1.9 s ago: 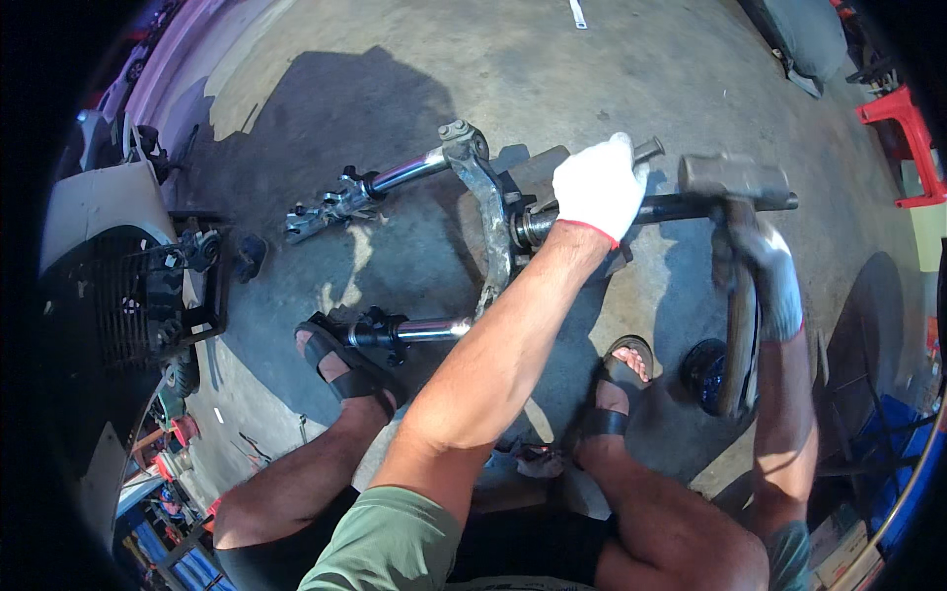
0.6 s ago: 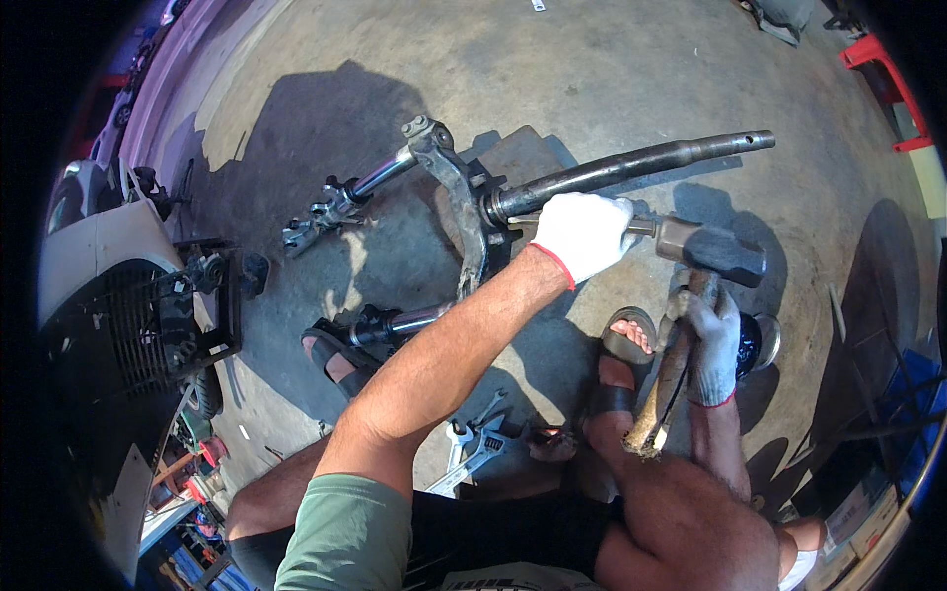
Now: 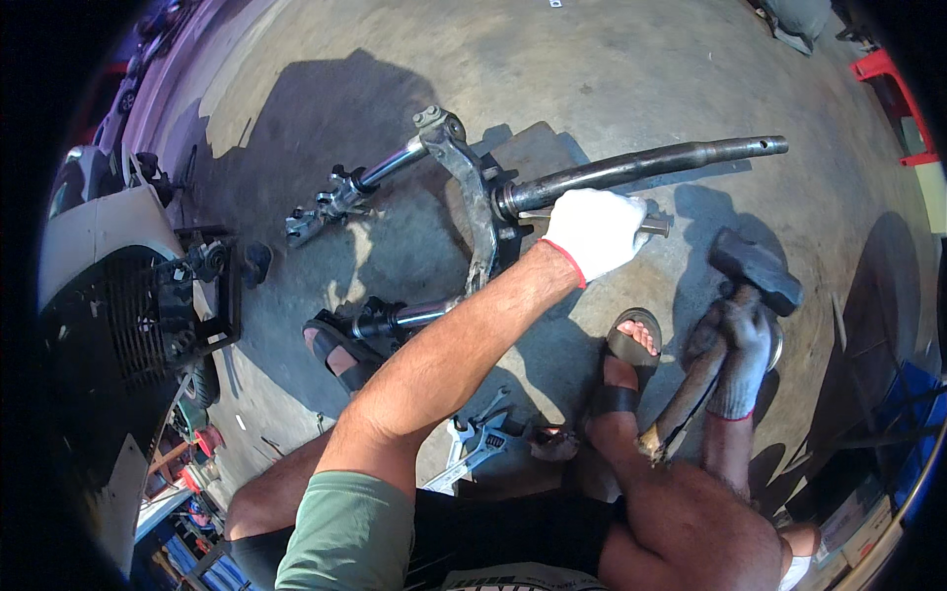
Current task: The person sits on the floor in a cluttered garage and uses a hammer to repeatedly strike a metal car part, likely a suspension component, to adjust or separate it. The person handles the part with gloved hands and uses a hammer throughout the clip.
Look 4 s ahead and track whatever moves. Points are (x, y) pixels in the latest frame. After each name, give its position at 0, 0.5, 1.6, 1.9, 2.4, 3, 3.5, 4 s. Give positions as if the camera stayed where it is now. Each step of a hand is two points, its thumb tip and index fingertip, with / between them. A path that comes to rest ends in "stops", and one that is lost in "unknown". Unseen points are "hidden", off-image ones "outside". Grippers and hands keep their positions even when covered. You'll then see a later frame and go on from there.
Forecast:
sledgehammer with wooden handle: (750, 282) (726, 281) (754, 56) (717, 69) (718, 114) (731, 272) (737, 278) (761, 278)
steel chisel: (653, 226) (679, 205) (628, 106) (631, 106) (616, 108) (654, 225) stops
left hand: (643, 232)/(631, 218) (659, 209)/(641, 191) (625, 123)/(601, 120) (628, 124)/(604, 121) (610, 127)/(588, 126) (641, 234)/(631, 216) (636, 234)/(627, 221) (633, 232)/(627, 222)
right hand: (728, 302)/(726, 291) (705, 303)/(700, 294) (762, 80)/(747, 90) (732, 88)/(723, 94) (714, 146)/(705, 145) (717, 303)/(708, 285) (713, 306)/(710, 297) (732, 298)/(730, 287)

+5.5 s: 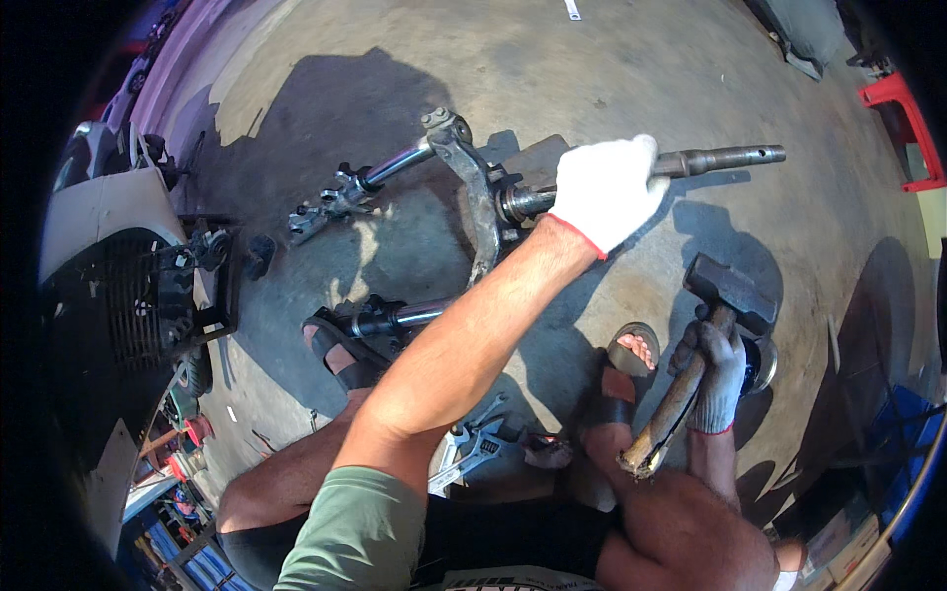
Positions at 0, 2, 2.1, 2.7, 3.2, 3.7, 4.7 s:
sledgehammer with wooden handle: (728, 304) (735, 275) (734, 280) (706, 289) (703, 289) (700, 289) (765, 149)
steel chisel: (667, 167) (659, 245) (660, 250) (641, 247) (638, 247) (636, 234) (611, 107)
left hand: (654, 180)/(636, 168) (649, 242)/(636, 226) (647, 247)/(634, 231) (631, 254)/(619, 235) (631, 252)/(623, 234) (628, 238)/(618, 223) (612, 124)/(590, 121)
right hand: (705, 324)/(699, 317) (728, 303)/(718, 287) (721, 309)/(712, 291) (680, 321)/(682, 303) (681, 322)/(680, 302) (676, 321)/(673, 306) (759, 181)/(749, 178)

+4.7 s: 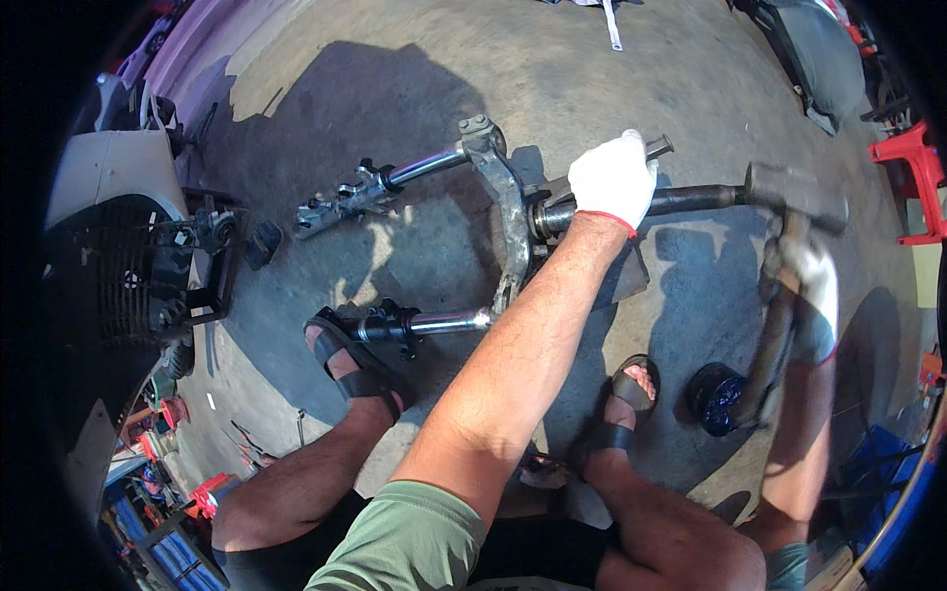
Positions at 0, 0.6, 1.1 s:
sledgehammer with wooden handle: (796, 211) (769, 127) (757, 243)
steel chisel: (656, 146) (660, 147) (673, 189)
left hand: (654, 163)/(633, 156) (654, 162)/(632, 157) (661, 202)/(644, 188)
right hand: (787, 241)/(777, 235) (767, 137)/(755, 144) (751, 267)/(736, 262)

